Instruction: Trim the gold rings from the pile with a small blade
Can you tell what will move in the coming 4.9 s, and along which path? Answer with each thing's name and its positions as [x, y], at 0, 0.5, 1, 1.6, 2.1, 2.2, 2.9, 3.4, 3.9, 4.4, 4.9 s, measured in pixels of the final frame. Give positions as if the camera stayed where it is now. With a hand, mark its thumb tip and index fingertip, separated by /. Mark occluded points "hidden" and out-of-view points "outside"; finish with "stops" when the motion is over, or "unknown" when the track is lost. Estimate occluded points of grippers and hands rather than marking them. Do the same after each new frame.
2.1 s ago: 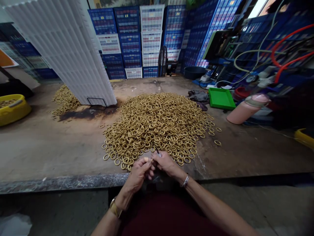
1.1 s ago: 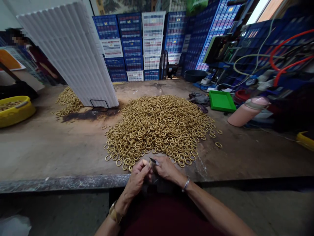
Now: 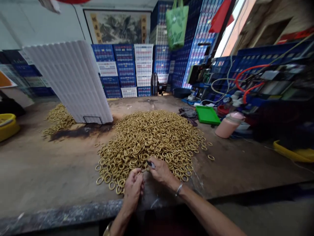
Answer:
small blade: [151, 164] [155, 168] [153, 171] [151, 179] [150, 179] [151, 174] [144, 155] [156, 161] [154, 167] [153, 169] [154, 173]
gold ring: [145, 168] [147, 176] [145, 178] [145, 179] [145, 182] [144, 182] hidden hidden hidden hidden hidden
gold ring: hidden hidden hidden hidden hidden hidden hidden [147, 167] [147, 174] [146, 177] [146, 178]
left hand: [142, 173]/[142, 171] [145, 175]/[145, 177] [145, 177]/[147, 185] [143, 178]/[145, 183] [143, 182]/[143, 188] [142, 182]/[142, 187] [137, 181]/[138, 182] [144, 176]/[145, 170] [146, 177]/[146, 178] [145, 178]/[147, 181] [143, 178]/[145, 181]
right hand: [151, 167]/[148, 166] [148, 169]/[149, 173] [145, 174]/[147, 178] [150, 181]/[148, 184] [152, 183]/[150, 187] [153, 178]/[150, 179] [148, 158]/[146, 157] [149, 166]/[149, 164] [147, 170]/[147, 173] [145, 172]/[148, 177] [148, 174]/[148, 179]

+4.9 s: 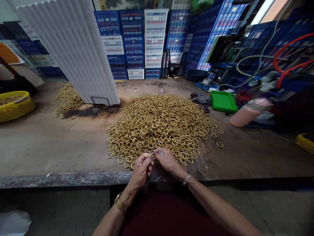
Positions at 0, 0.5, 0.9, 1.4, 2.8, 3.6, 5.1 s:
small blade: [160, 153] [155, 156] [149, 145] [148, 144] [157, 150] [155, 154] [156, 152]
left hand: [150, 156]/[152, 159] [150, 159]/[151, 164] [146, 158]/[146, 163] [142, 155]/[143, 159] [148, 156]/[149, 160] [148, 157]/[148, 163] [148, 154]/[149, 160]
right hand: [154, 154]/[155, 157] [158, 158]/[155, 158] [149, 146]/[147, 143] [149, 145]/[147, 144] [150, 152]/[150, 156] [156, 157]/[154, 159] [149, 152]/[151, 155]

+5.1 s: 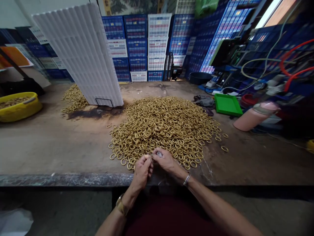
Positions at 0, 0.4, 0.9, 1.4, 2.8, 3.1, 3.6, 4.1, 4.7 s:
small blade: [159, 154] [161, 151] [155, 160] [159, 153] [167, 154] [167, 160] [171, 166] [163, 173] [157, 156]
gold ring: hidden hidden hidden hidden [159, 161] [160, 165] [163, 167] [161, 174] hidden
bunch of gold rings: hidden hidden hidden [145, 171] hidden hidden hidden hidden [152, 187]
left hand: [152, 157]/[152, 162] [151, 158]/[151, 162] [149, 157]/[149, 162] [146, 159]/[147, 164] [160, 164]/[160, 163] [162, 166]/[161, 170] [163, 168]/[161, 172] [161, 174]/[160, 179] [155, 176]/[156, 173]
right hand: [152, 155]/[154, 158] [154, 153]/[154, 156] [155, 162]/[155, 166] [157, 153]/[157, 151] [160, 157]/[161, 159] [159, 161]/[161, 164] [165, 166]/[167, 171] [166, 175]/[162, 176] [156, 159]/[157, 155]

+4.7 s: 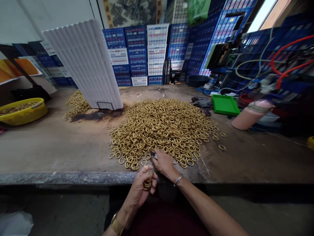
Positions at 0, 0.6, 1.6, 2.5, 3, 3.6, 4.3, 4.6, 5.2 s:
small blade: [154, 155] [163, 157] [165, 159] [158, 171] [151, 156] [163, 154] [162, 158] [161, 161] [164, 161]
gold ring: hidden hidden hidden hidden hidden [155, 157] [155, 166] stops
bunch of gold rings: [148, 184] [145, 171] hidden hidden [145, 180] [145, 173] [147, 168] hidden hidden
left hand: [151, 172]/[152, 170] [152, 166]/[152, 164] [154, 166]/[153, 171] [153, 168]/[153, 174] [148, 167]/[149, 171] [148, 162]/[147, 164] [154, 163]/[154, 169] [154, 164]/[154, 170] [154, 165]/[154, 172]
right hand: [153, 158]/[155, 154] [156, 161]/[157, 161] [158, 162]/[159, 167] [160, 173]/[157, 175] [155, 159]/[152, 155] [156, 155]/[157, 159] [156, 161]/[157, 164] [155, 164]/[157, 165] [160, 163]/[159, 166]

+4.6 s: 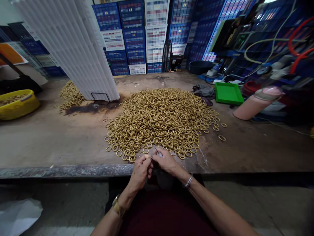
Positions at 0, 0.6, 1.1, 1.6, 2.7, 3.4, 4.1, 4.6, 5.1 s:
small blade: [158, 153] [162, 153] [157, 161] [154, 149] [161, 149] [160, 153] [155, 161] [147, 146] [151, 147]
gold ring: hidden hidden hidden hidden [151, 154] [152, 156] [150, 161] hidden hidden
left hand: [151, 157]/[151, 162] [151, 157]/[152, 164] [151, 158]/[151, 163] [148, 160]/[150, 165] [149, 155]/[150, 158] [150, 156]/[150, 162] [149, 160]/[149, 167] [154, 182]/[153, 187] [164, 196]/[165, 192]
right hand: [152, 156]/[155, 157] [157, 155]/[157, 158] [156, 162]/[155, 165] [155, 151]/[152, 147] [153, 153]/[154, 155] [156, 155]/[156, 158] [158, 162]/[155, 161] [151, 149]/[150, 145] [153, 151]/[151, 146]

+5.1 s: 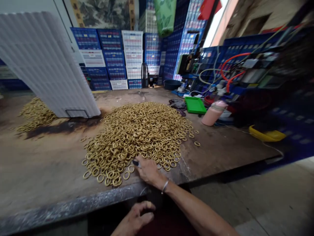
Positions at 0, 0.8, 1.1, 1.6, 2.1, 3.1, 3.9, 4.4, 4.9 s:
small blade: [136, 163] [146, 172] [146, 168] [140, 180] [138, 172] [143, 166] [144, 169] [141, 179] [140, 179]
left hand: [154, 220]/[155, 213] [138, 178]/[138, 184] [136, 177]/[137, 184] [135, 177]/[137, 183] [132, 184]/[134, 190] unknown
right hand: [139, 168]/[137, 162] [139, 175]/[142, 177] [140, 172]/[141, 174] [143, 183]/[141, 186] [142, 176]/[140, 174] [138, 177]/[138, 175] [138, 175]/[141, 178] [142, 182]/[141, 185] [144, 182]/[141, 183]

